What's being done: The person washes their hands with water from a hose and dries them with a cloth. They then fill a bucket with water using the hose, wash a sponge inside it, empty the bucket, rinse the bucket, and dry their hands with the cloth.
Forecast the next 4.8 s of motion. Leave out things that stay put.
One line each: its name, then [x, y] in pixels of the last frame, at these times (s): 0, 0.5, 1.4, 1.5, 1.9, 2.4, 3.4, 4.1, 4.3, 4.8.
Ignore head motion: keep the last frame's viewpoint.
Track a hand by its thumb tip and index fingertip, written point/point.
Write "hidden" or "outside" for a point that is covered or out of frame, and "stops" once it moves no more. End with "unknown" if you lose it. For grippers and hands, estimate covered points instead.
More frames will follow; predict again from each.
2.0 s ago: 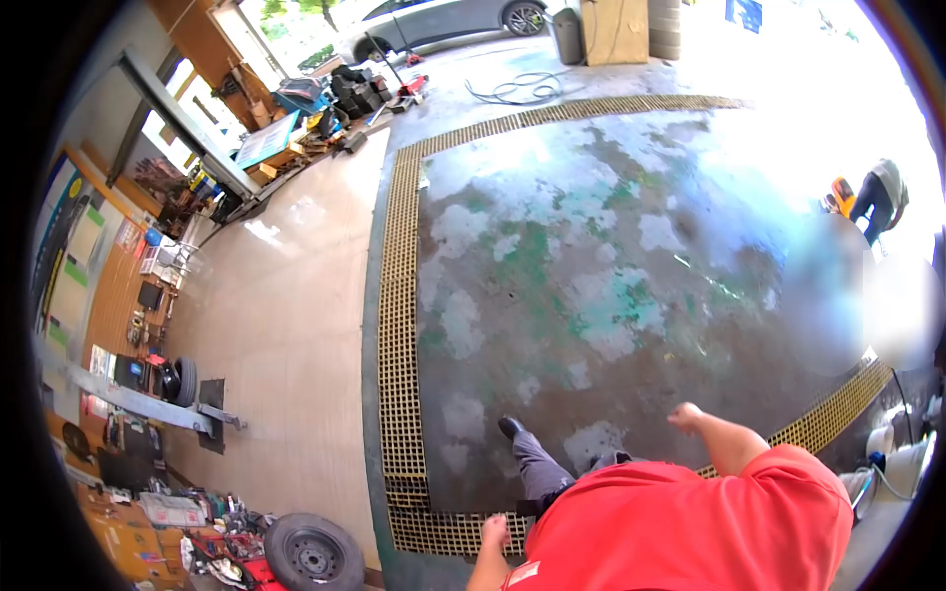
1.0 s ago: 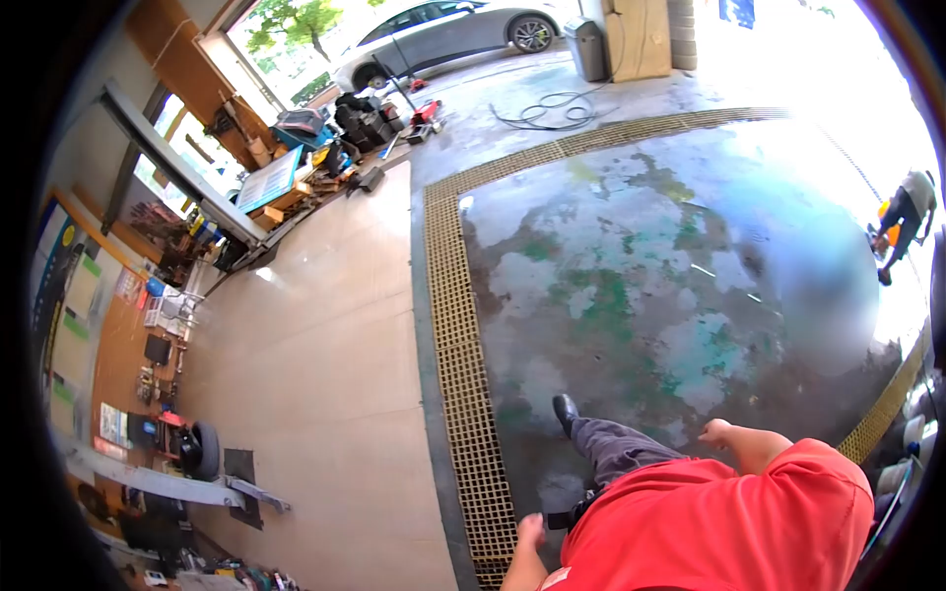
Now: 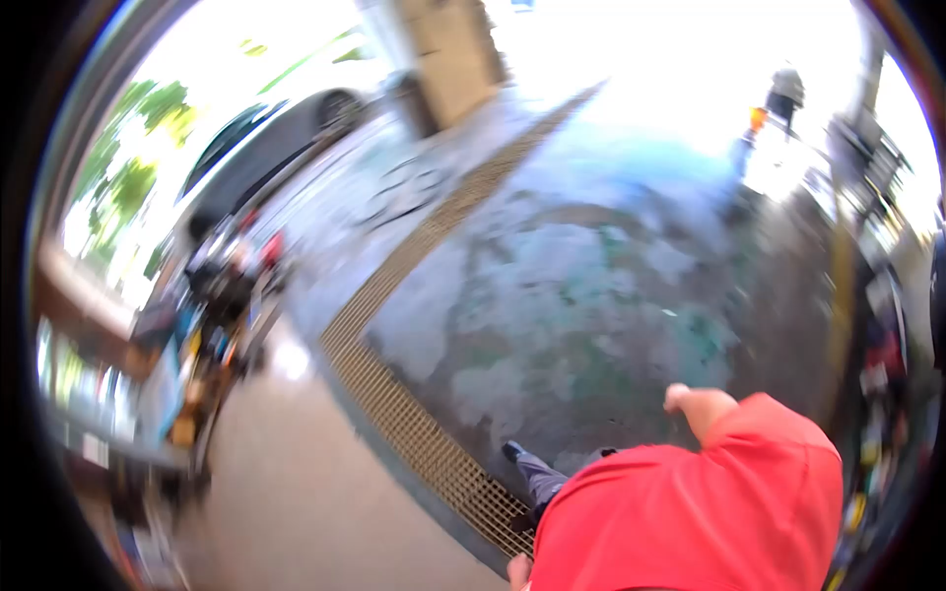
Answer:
left hand: [527, 550]/[529, 559] [386, 438]/[389, 437] [380, 361]/[381, 363] [377, 333]/[377, 333] [373, 325]/[373, 328] [342, 280]/[343, 281] [321, 240]/[323, 243] [318, 226]/[317, 228] [313, 203]/[314, 205] [321, 197]/[321, 200]
right hand: [669, 407]/[670, 406] [575, 410]/[579, 408] [511, 276]/[517, 279] [518, 280]/[525, 283] [526, 295]/[533, 306] [439, 244]/[448, 248] [395, 189]/[400, 191] [396, 189]/[401, 194] [377, 179]/[383, 182] [375, 175]/[380, 179]

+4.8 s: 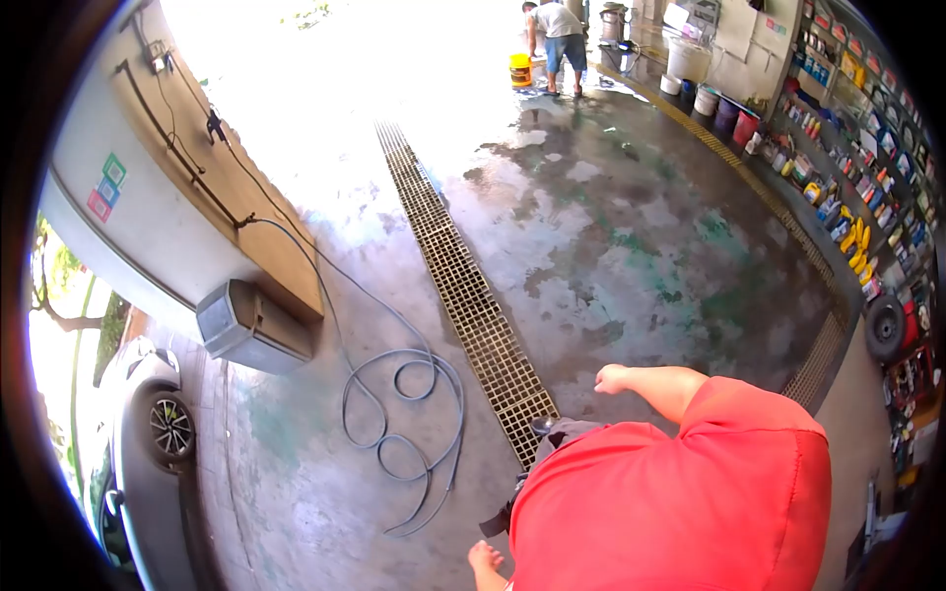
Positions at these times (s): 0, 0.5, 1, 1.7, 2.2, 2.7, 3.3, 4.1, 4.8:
left hand: [482, 540]/[484, 542] [460, 529]/[461, 529] [470, 512]/[469, 512] [475, 516]/[467, 512] [479, 516]/[475, 516] [477, 508]/[479, 516] [480, 501]/[478, 503] [482, 488]/[480, 496] [470, 488]/[471, 492]
right hand: [597, 392]/[599, 388] [583, 382]/[591, 386] [598, 375]/[601, 374] [593, 371]/[596, 372] [597, 372]/[601, 371] [602, 374]/[604, 373] [619, 381]/[621, 380] [612, 379]/[613, 378] [605, 371]/[607, 369]

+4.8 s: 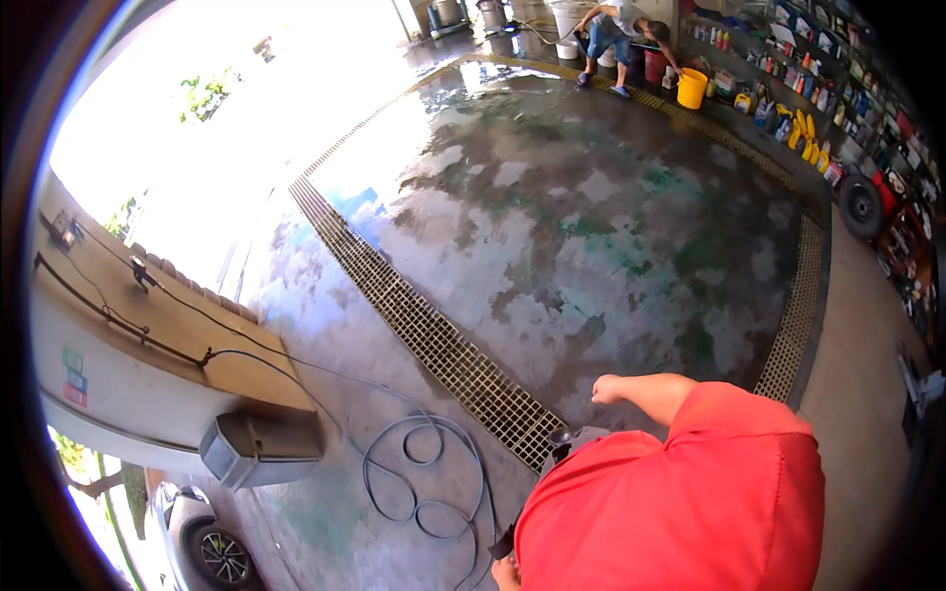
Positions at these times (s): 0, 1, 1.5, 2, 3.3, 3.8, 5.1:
left hand: [505, 552]/[508, 555] [514, 554]/[519, 556] [518, 552]/[524, 554] [516, 553]/[518, 553] [518, 552]/[519, 553] [522, 551]/[524, 552] [555, 581]/[562, 583]
right hand: [594, 404]/[596, 399] [607, 412]/[609, 408] [611, 411]/[613, 407] [614, 412]/[616, 409] [601, 410]/[603, 407] [603, 407]/[605, 403] [653, 414]/[653, 413]

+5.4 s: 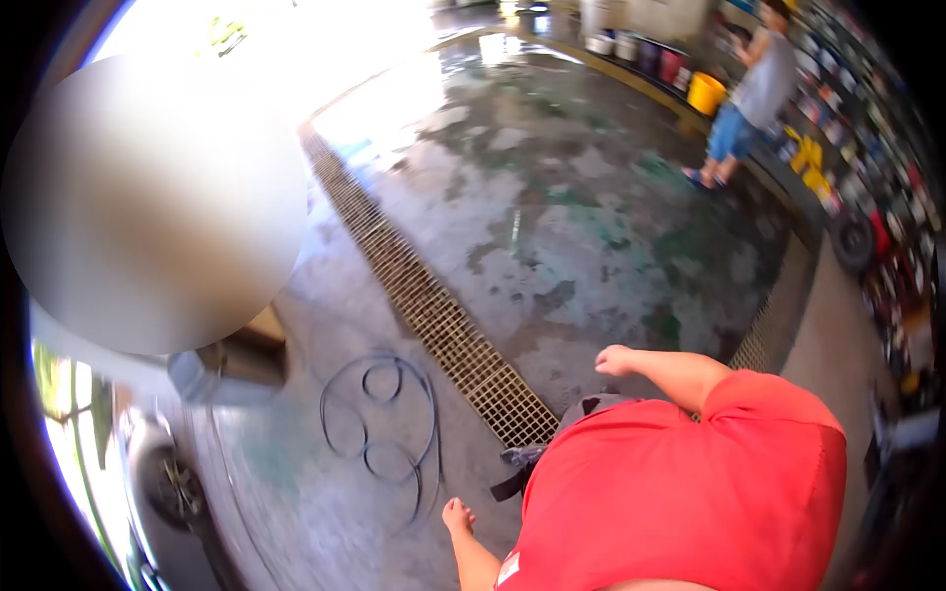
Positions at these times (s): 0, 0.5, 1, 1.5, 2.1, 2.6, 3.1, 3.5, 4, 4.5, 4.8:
left hand: [457, 498]/[457, 497] [567, 428]/[562, 433] [646, 300]/[638, 305] [730, 245]/[729, 248] [758, 251]/[753, 253] [803, 231]/[801, 232] [807, 201]/[806, 202] [808, 174]/[804, 175] [786, 137]/[783, 141] [767, 104]/[765, 108] [749, 89]/[747, 93]
right hand: [598, 371]/[598, 366] [735, 366]/[734, 371] [753, 386]/[750, 391] [807, 358]/[803, 363] [835, 323]/[834, 325] [844, 278]/[842, 281] [855, 264]/[856, 265] [855, 214]/[854, 216] [829, 163]/[829, 164] [805, 125]/[806, 126] [784, 98]/[783, 101]

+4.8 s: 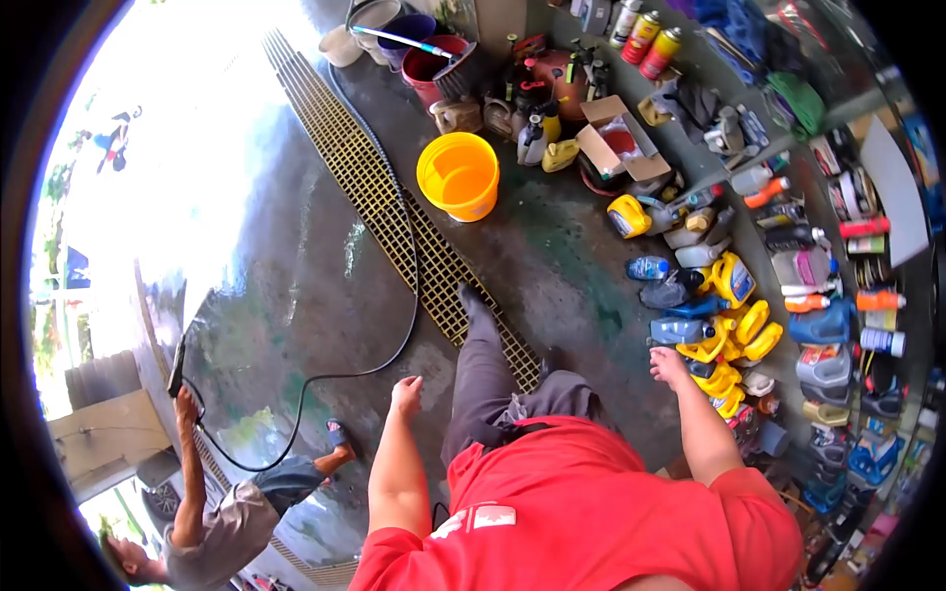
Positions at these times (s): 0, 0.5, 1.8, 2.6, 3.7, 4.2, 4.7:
yellow plastic bucket: [458, 176] [468, 183] [268, 136] [288, 97] [295, 84] [295, 78] [289, 79]
left hand: [421, 376]/[419, 378] [420, 179]/[412, 177] [252, 132]/[252, 137] [269, 88]/[265, 98] [290, 60]/[280, 71] [285, 64]/[279, 73] [271, 70]/[275, 75]
right hand: [651, 355]/[648, 352] [583, 375]/[578, 383] outside outside [313, 5]/[313, 6] [319, 8]/[318, 9] [323, 7]/[323, 8]

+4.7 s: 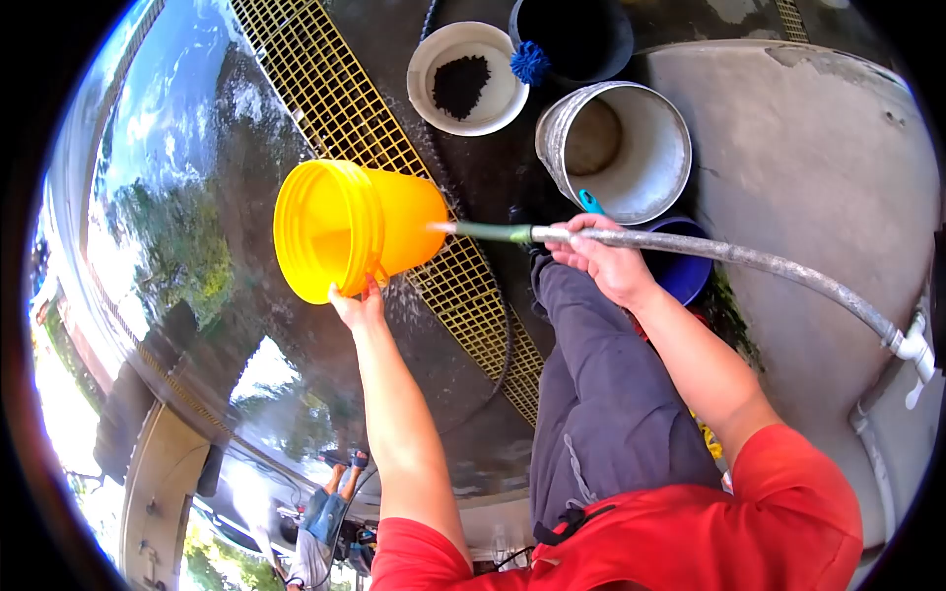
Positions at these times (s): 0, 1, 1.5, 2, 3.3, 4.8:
yellow plastic bucket: [358, 229] [379, 242] [396, 238] [401, 239] [406, 232] [382, 308]
grey water hose with green tip: [673, 244] [627, 255] [639, 242] [650, 257] [635, 237] [642, 263]
left hand: [331, 282]/[340, 274] [367, 269]/[341, 275] [373, 279]/[347, 276] [382, 281]/[357, 279] [363, 271]/[352, 270] [392, 288]/[360, 301]
right hand: [577, 240]/[570, 230] [564, 266]/[554, 260] [567, 247]/[557, 240] [570, 272]/[563, 268] [518, 260]/[509, 253] [541, 280]/[534, 275]

